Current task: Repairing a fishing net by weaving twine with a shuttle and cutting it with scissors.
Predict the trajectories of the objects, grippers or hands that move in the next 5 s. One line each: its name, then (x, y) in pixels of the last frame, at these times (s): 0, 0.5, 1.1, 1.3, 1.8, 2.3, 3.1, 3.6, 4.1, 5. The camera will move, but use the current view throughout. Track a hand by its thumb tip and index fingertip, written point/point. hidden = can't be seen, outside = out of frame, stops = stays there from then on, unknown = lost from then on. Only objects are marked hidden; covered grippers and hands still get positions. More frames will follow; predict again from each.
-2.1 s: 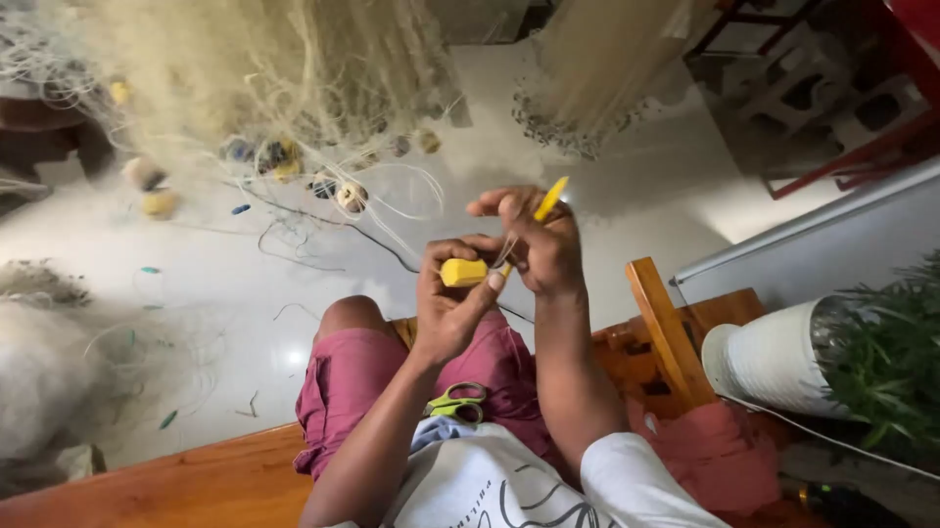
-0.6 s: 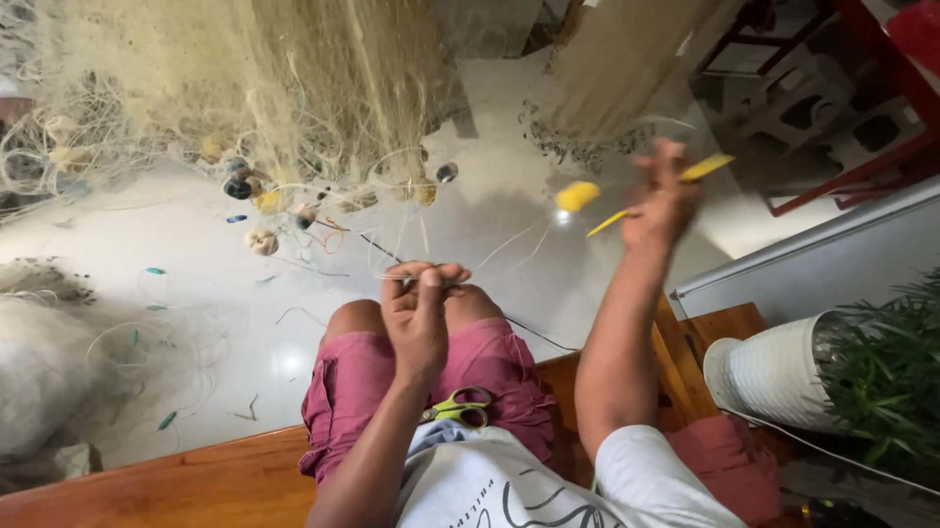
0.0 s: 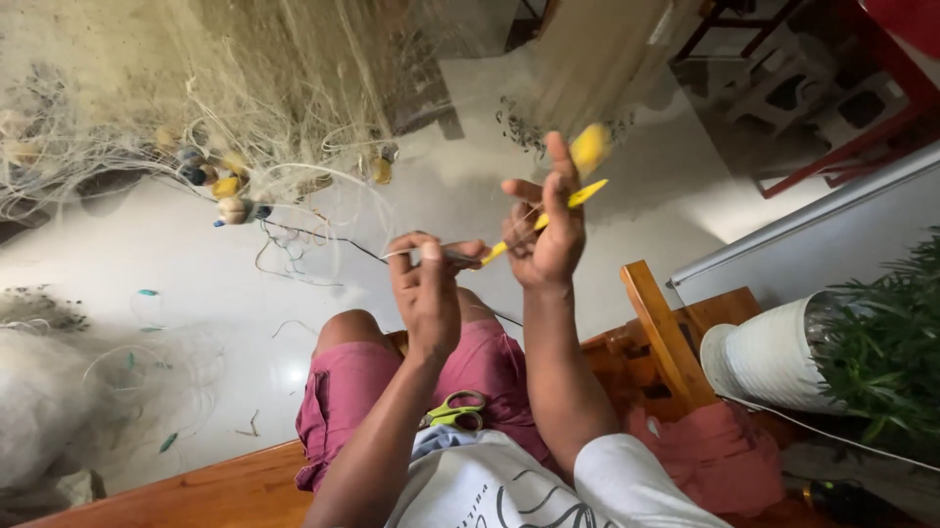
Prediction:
yellow netting shuttle: (546, 220) (568, 233) (571, 235) (565, 242) (561, 257) (555, 252) (455, 381) (492, 394) (507, 283) (468, 255)
green-handled scissors: (446, 414) (446, 414) (446, 414) (446, 414) (446, 414) (446, 414) (446, 414) (425, 414) (454, 261) (409, 226)
yellow net float: (589, 147) (596, 162) (616, 168) (605, 175) (597, 181) (576, 167) (356, 194) (331, 208) (306, 213) (333, 201)
pale nylon fishing net: (250, 95) (248, 91) (245, 108) (251, 109) (236, 101) (211, 85) (219, 103) (191, 126) (144, 125) (185, 110)
left hand: (432, 245)/(431, 241) (222, 235)/(236, 237) (266, 314)/(271, 307) (245, 329)/(249, 323) (305, 300)/(313, 298) (409, 144)/(427, 124) (312, 254)/(325, 257) (330, 263)/(309, 272) (342, 257)/(317, 272) (355, 256)/(335, 267)
right hand: (559, 178)/(561, 140) (586, 183)/(571, 169) (600, 181)/(580, 190) (587, 192)/(571, 199) (579, 207)/(562, 207) (569, 202)/(549, 202) (456, 404)/(443, 389) (459, 419)/(437, 391) (478, 293)/(476, 243) (461, 233)/(433, 207)

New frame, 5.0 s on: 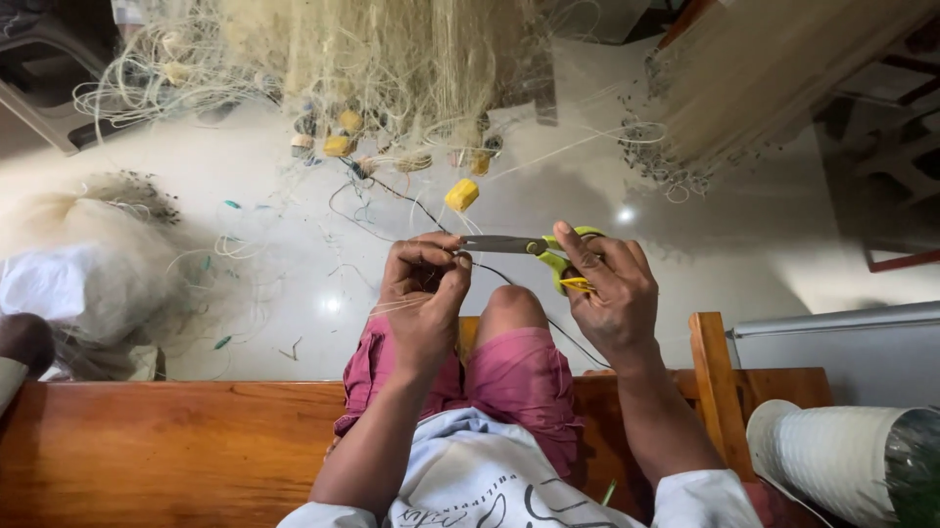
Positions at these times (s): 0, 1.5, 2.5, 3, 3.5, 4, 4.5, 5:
yellow netting shuttle: (579, 283) (692, 263) (605, 261) (571, 235) (540, 217) (549, 225) (515, 393) (536, 275)
green-handled scissors: (540, 248) (772, 241) (646, 221) (557, 212) (514, 197) (527, 199) (476, 399) (487, 400)
yellow net float: (463, 195) (711, 197) (594, 197) (457, 176) (453, 195) (450, 195) (448, 195) (491, 171)
pale nylon fishing net: (352, 73) outside (359, 5) (332, 31) (302, 41) (313, 37) (362, 7) outside
left hand: (469, 256)/(447, 262) (476, 155)/(504, 129) (438, 182)/(448, 179) (432, 193)/(420, 201) (426, 206)/(416, 212) (432, 205)/(421, 213) (368, 179)/(353, 185) (482, 166)/(454, 170)
right hand: (576, 257)/(561, 226) (706, 214)/(731, 214) (583, 218)/(612, 208) (538, 222)/(560, 168) (513, 206)/(515, 153) (529, 214)/(532, 164) (499, 399)/(463, 390) (531, 288)/(522, 293)

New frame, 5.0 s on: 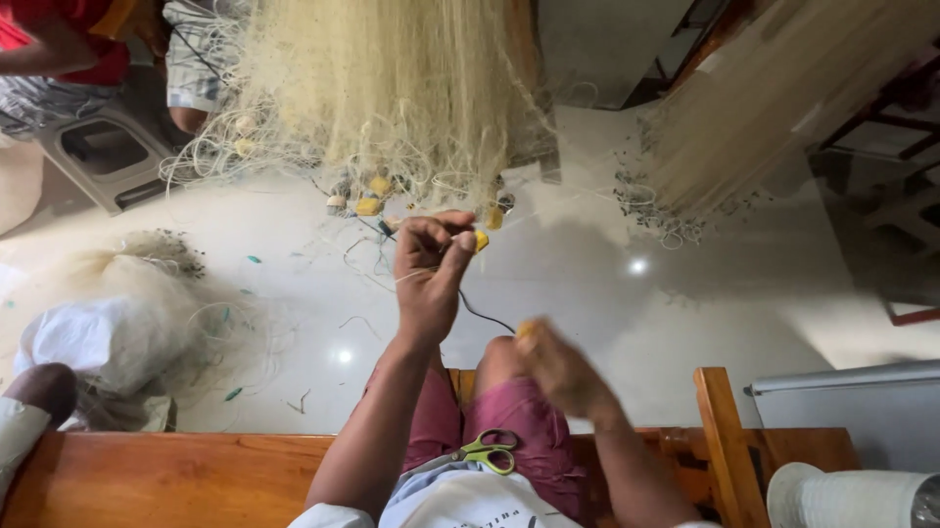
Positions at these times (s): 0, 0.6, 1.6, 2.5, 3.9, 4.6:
yellow netting shuttle: (527, 331) (591, 208) (742, 255) (506, 253) (556, 239) (529, 249)
yellow net float: (477, 241) (501, 257) hidden hidden hidden hidden
pale nylon fishing net: (382, 95) (353, 103) (347, 134) (380, 136) (341, 144) (364, 139)
left hand: (469, 236)/(445, 240) (549, 252)/(517, 247) (467, 269)/(435, 268) (477, 253)/(442, 257) (460, 254)/(428, 261) (466, 253)/(436, 259)
right hand: (522, 344)/(515, 349) (625, 203)/(609, 180) (780, 259)/(744, 231) (480, 266)/(473, 239) (531, 237)/(525, 234) (493, 276)/(495, 232)

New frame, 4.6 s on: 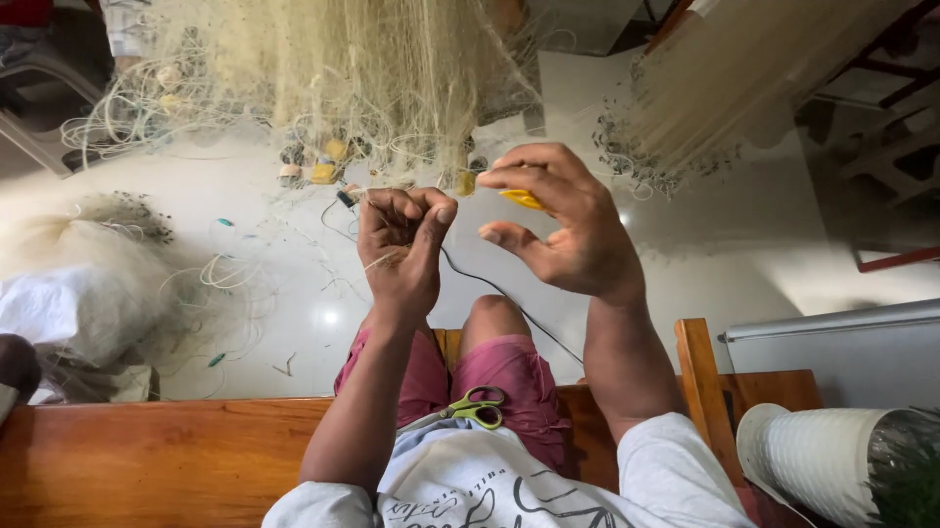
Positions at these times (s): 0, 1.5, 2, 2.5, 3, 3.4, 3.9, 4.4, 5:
yellow netting shuttle: (521, 198) (480, 178) (476, 180) (512, 148) (509, 147) (390, 204) (445, 283) (437, 185) (516, 235)
pale nylon fishing net: (331, 73) (272, 99) (266, 97) (296, 88) (320, 83) (320, 85) (307, 76) (286, 71) (314, 81)
left hand: (452, 205)/(419, 212) (416, 203)/(389, 221) (408, 203)/(379, 224) (406, 201)/(368, 224) (411, 199)/(376, 222) (428, 202)/(389, 216) (414, 184)/(381, 206) (419, 186)/(382, 207) (447, 193)/(406, 212)
right hand: (482, 228)/(484, 179) (431, 197)/(428, 196) (426, 200)/(421, 199) (437, 158)/(437, 145) (430, 161)/(455, 164) (413, 192)/(396, 182) (456, 298)/(451, 292) (456, 191)/(446, 173) (544, 282)/(535, 244)

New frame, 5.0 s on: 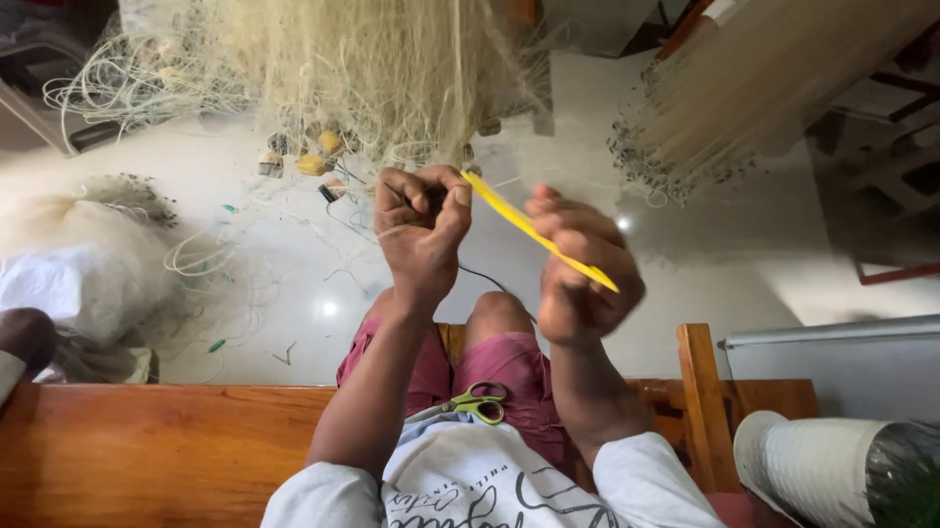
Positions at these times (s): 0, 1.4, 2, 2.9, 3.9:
yellow netting shuttle: (539, 232) (542, 255) (637, 258) (524, 200) (537, 219)
left hand: (465, 188)/(424, 205) (418, 172)/(383, 192) (429, 174)/(395, 199) stops
right hand: (566, 280)/(557, 242) (513, 264)/(520, 227) (693, 256)/(675, 221) (462, 222)/(485, 165) (501, 209)/(495, 208)

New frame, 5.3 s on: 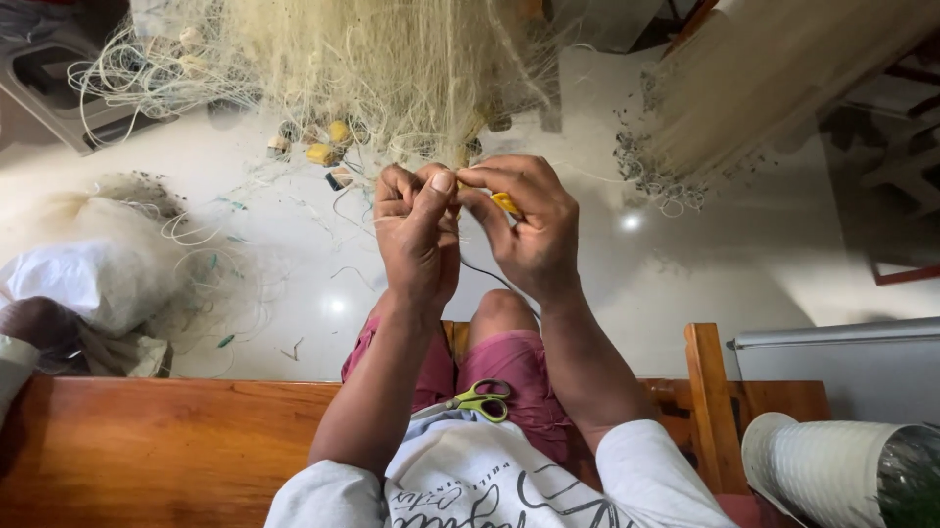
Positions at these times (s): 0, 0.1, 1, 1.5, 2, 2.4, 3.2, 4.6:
yellow netting shuttle: (505, 202) (510, 198) (504, 174) (509, 177) (514, 167) (553, 118) (459, 356) (601, 250)
pale nylon fishing net: (345, 70) (346, 70) (319, 82) (318, 82) (327, 79) (335, 73) stops
left hand: (444, 173)/(416, 196) (444, 173)/(416, 197) (436, 184)/(411, 204) (438, 190)/(412, 212) (432, 189)/(406, 215) (438, 191)/(396, 211) (438, 169)/(402, 187) (444, 170)/(408, 188)
right hand: (460, 192)/(463, 173) (462, 185)/(463, 172) (452, 177)/(451, 176) (451, 185)/(452, 183) (465, 202)/(458, 134) (454, 149)/(463, 117) (472, 354)/(462, 373) (574, 265)/(569, 237)

